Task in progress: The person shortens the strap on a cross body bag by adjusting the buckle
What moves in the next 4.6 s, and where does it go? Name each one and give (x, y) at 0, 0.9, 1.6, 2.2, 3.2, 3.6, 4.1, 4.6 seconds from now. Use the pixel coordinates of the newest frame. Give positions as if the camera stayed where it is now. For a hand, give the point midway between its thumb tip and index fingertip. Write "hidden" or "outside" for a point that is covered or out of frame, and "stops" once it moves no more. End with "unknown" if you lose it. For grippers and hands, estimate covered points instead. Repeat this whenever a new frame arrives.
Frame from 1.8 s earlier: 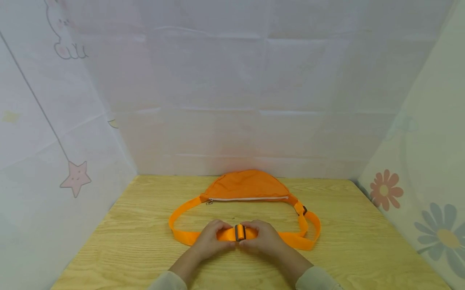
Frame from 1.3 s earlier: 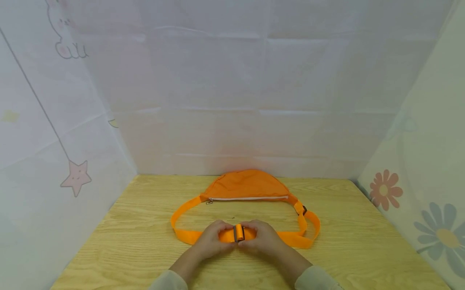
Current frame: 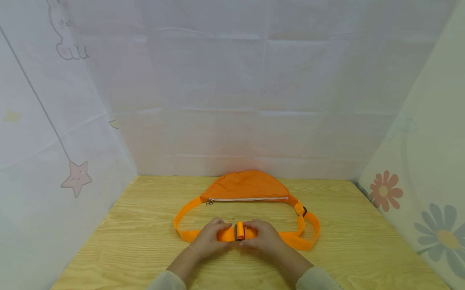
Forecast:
left hand: (239, 236) (238, 234) (234, 235) (238, 233) (238, 232) (235, 230) (223, 230) (232, 231)

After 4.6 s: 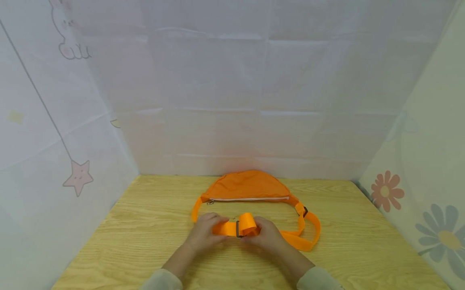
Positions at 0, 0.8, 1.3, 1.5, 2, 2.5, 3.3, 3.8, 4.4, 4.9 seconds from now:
left hand: (233, 230) (242, 233) (239, 231) (237, 231) (237, 230) (238, 231) (237, 232) (238, 231) (241, 231) (242, 231)
right hand: (246, 234) (244, 236) (252, 235) (254, 232) (270, 233) (282, 233) (299, 235) (300, 233) (266, 227) (246, 231)

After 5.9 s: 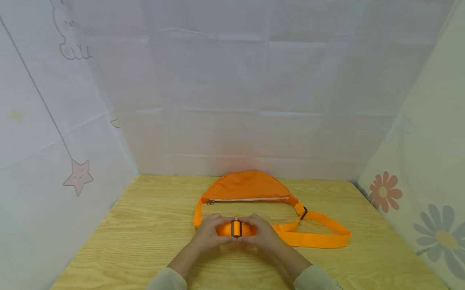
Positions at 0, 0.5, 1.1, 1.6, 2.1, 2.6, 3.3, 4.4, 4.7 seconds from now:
left hand: (240, 230) (227, 229) (234, 231) (238, 232) (239, 232) (236, 233) (235, 228) (233, 231) (231, 232)

